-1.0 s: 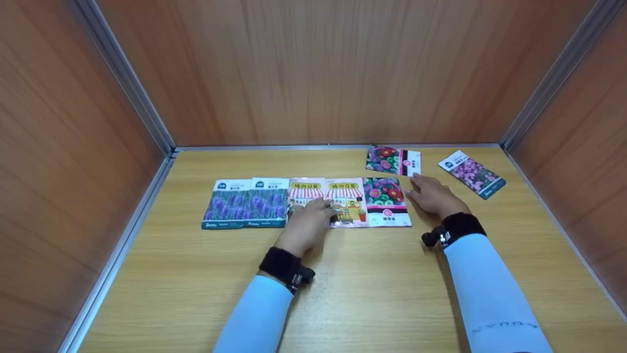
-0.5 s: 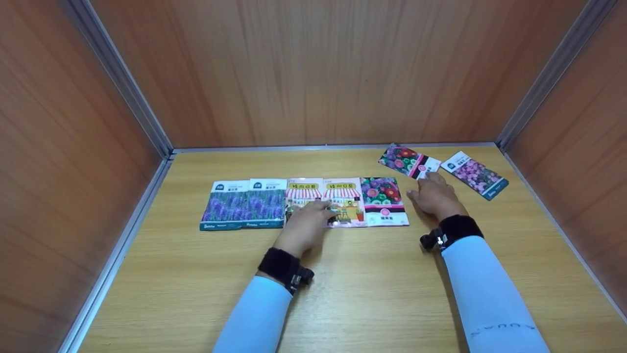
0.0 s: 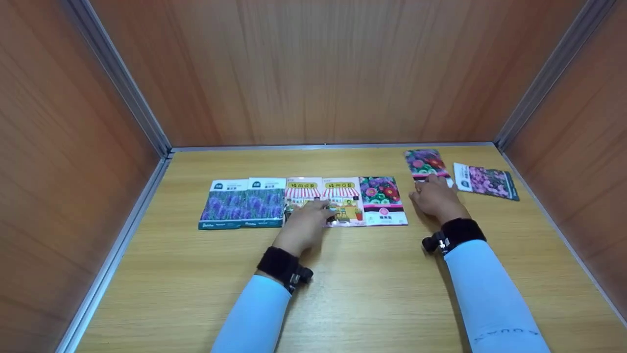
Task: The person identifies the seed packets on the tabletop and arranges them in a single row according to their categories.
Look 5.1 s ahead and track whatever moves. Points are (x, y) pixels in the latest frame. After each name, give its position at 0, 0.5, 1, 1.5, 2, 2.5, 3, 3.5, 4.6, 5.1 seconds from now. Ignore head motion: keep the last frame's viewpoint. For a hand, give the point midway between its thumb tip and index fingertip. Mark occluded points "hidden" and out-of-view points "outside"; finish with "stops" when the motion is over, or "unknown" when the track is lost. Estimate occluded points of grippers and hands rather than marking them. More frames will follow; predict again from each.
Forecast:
seed packet with red and multicolored flowers: (428, 168) (430, 186) (427, 196) (423, 199) (419, 199) (417, 200) (416, 199) (418, 199) stops
right hand: (410, 189) (416, 204) (415, 202) (413, 205) (408, 205) (407, 206) (406, 205) (408, 205) (459, 198) (462, 196)

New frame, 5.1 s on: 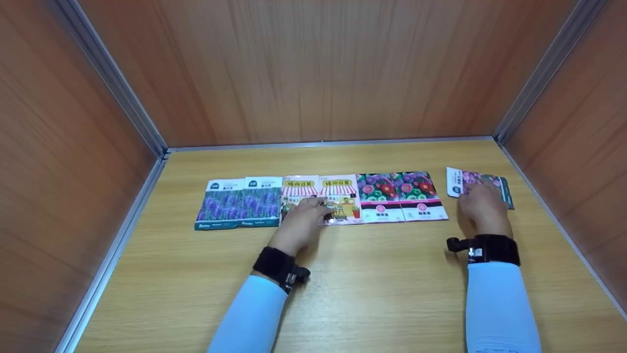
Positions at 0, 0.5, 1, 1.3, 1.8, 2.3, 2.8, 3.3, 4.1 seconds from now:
seed packet with pink flowers and white header: (479, 187) (480, 186) (479, 194) (472, 194) (457, 192) (454, 193) (453, 193) (453, 193) hidden
right hand: (461, 191) (472, 200) (473, 204) (462, 200) (451, 198) stops

